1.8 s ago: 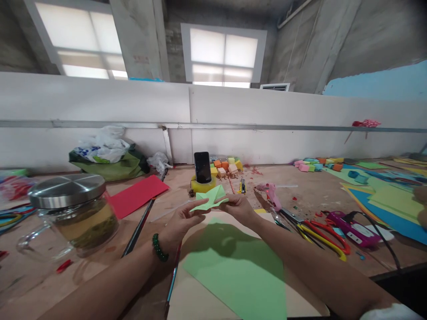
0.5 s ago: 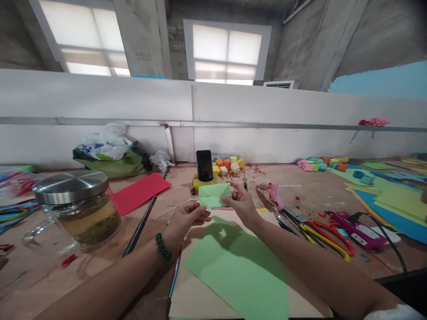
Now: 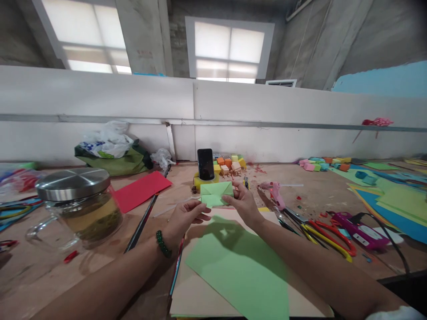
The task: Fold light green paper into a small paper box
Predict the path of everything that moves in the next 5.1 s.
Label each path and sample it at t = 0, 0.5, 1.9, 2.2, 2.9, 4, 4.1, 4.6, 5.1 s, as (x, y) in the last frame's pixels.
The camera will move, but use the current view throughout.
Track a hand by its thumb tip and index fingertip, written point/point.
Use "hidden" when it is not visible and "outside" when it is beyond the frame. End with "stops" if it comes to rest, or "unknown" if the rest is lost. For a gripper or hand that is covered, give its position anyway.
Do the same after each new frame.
small folded light green paper: (216, 195) (214, 197) (212, 201) (213, 205) (213, 205) (215, 213) (215, 213) (211, 208) (210, 207)
left hand: (209, 203)/(207, 209) (207, 200)/(207, 209) (207, 203)/(209, 202) (204, 206)/(205, 202) (208, 203)/(209, 207) (214, 212)/(209, 223) (212, 210)/(208, 221) (219, 218)/(214, 219) (217, 213)/(214, 221)
right hand: (222, 196)/(226, 184) (221, 198)/(225, 186) (220, 201)/(218, 198) (226, 203)/(222, 201) (221, 206)/(218, 194) (217, 204)/(223, 210) (220, 201)/(224, 206) (215, 211)/(214, 194) (213, 211)/(223, 205)

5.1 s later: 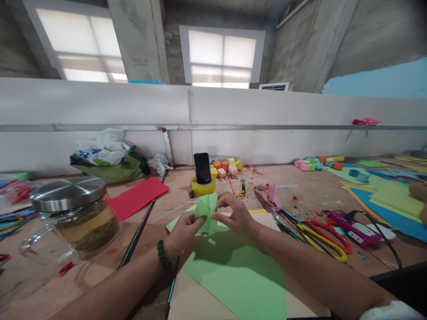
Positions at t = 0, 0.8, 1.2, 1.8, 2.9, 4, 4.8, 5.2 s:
small folded light green paper: (207, 212) (209, 212) (204, 205) (215, 227) (210, 205) (207, 232) (212, 237) (214, 244)
left hand: (213, 217)/(211, 225) (208, 211)/(210, 214) (196, 204)/(197, 207) (206, 221)/(207, 215) (205, 206)/(209, 208) (207, 227)/(199, 230) (212, 222)/(207, 233) (214, 226)/(211, 235)
right hand: (210, 215)/(219, 209) (213, 208)/(219, 211) (223, 203)/(227, 203) (218, 225)/(210, 213) (214, 211)/(213, 203) (220, 220)/(217, 218) (213, 225)/(211, 225) (213, 221)/(212, 225)

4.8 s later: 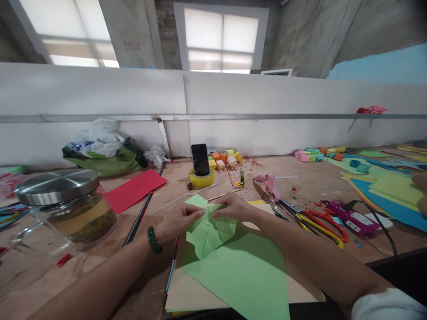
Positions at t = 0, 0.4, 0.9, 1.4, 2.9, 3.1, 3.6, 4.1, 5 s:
small folded light green paper: (209, 228) (212, 235) (210, 231) (210, 225) (208, 224) (205, 218) (200, 215) (209, 211) (207, 226)
left hand: (209, 214)/(204, 224) (211, 218)/(208, 227) (207, 214)/(200, 216) (205, 221)/(201, 225) (203, 212)/(201, 212) (204, 210)/(201, 205) (197, 212)/(201, 207) (197, 217)/(195, 223) (208, 217)/(210, 212)
right hand: (211, 217)/(209, 217) (210, 213)/(209, 216) (212, 209)/(213, 213) (213, 214)/(211, 208) (215, 204)/(210, 191) (210, 209)/(208, 194) (212, 204)/(211, 196) (218, 206)/(216, 209) (211, 212)/(208, 199)

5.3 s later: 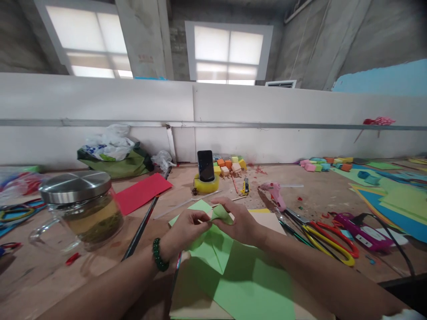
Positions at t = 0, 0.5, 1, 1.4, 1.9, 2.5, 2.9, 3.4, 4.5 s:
small folded light green paper: (215, 236) (216, 239) (215, 228) (209, 217) (214, 229) (210, 219) (210, 222) (214, 225) (215, 233)
left hand: (213, 226)/(212, 229) (212, 230)/(209, 230) (211, 222)/(210, 218) (206, 211)/(206, 206) (214, 220)/(211, 225) (210, 210)/(207, 213) (209, 213)/(208, 218) (210, 216)/(211, 223) (210, 218)/(211, 223)
right hand: (216, 220)/(211, 204) (215, 225)/(206, 201) (214, 216)/(212, 200) (217, 209)/(219, 207) (213, 217)/(212, 215) (216, 208)/(215, 208) (214, 214)/(215, 208) (219, 220)/(216, 218) (213, 218)/(213, 219)

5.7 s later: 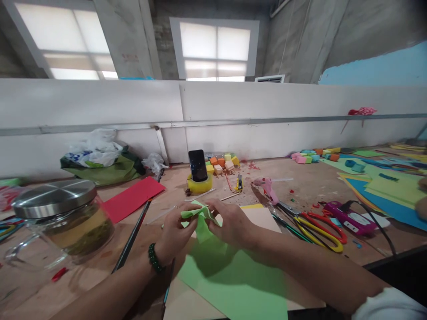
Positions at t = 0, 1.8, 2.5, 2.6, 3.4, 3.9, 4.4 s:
small folded light green paper: (207, 228) (214, 234) (213, 232) (213, 232) (215, 238) (211, 240) (206, 236)
left hand: (200, 216)/(203, 214) (210, 224)/(203, 233) (206, 221)/(200, 233) (205, 222)/(200, 233) (208, 228)/(209, 234) (203, 220)/(209, 220) (194, 225)/(210, 216)
right hand: (209, 221)/(202, 207) (213, 222)/(210, 227) (215, 221)/(210, 221) (215, 221)/(211, 222) (211, 224)/(211, 226) (212, 219)/(209, 218) (210, 224)/(206, 231)

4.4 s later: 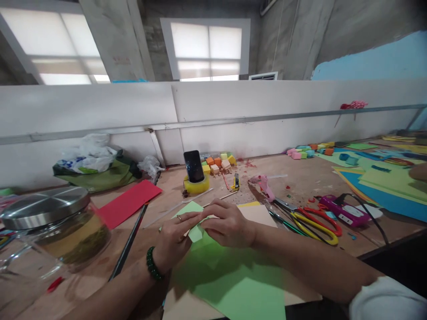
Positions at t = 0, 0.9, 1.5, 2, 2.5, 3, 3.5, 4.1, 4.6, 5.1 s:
small folded light green paper: (202, 237) (201, 227) (206, 238) (209, 246) (207, 242) (207, 242) (209, 249) (208, 249) (206, 246) (201, 223)
left hand: (191, 226)/(206, 217) (188, 222)/(201, 212) (205, 222)/(206, 231) (205, 228)/(203, 237) (199, 228)/(199, 233) (206, 226)/(203, 235) (203, 229)/(205, 237) (201, 215)/(211, 224) (189, 206)/(209, 207) (189, 213)/(204, 201)
right hand: (206, 225)/(202, 233) (209, 216)/(208, 224) (207, 219)/(204, 222) (201, 218)/(204, 224) (208, 226)/(204, 227) (205, 226)/(200, 226) (200, 228)/(206, 231) (202, 222)/(201, 223) (205, 222)/(208, 224) (210, 211)/(213, 210)

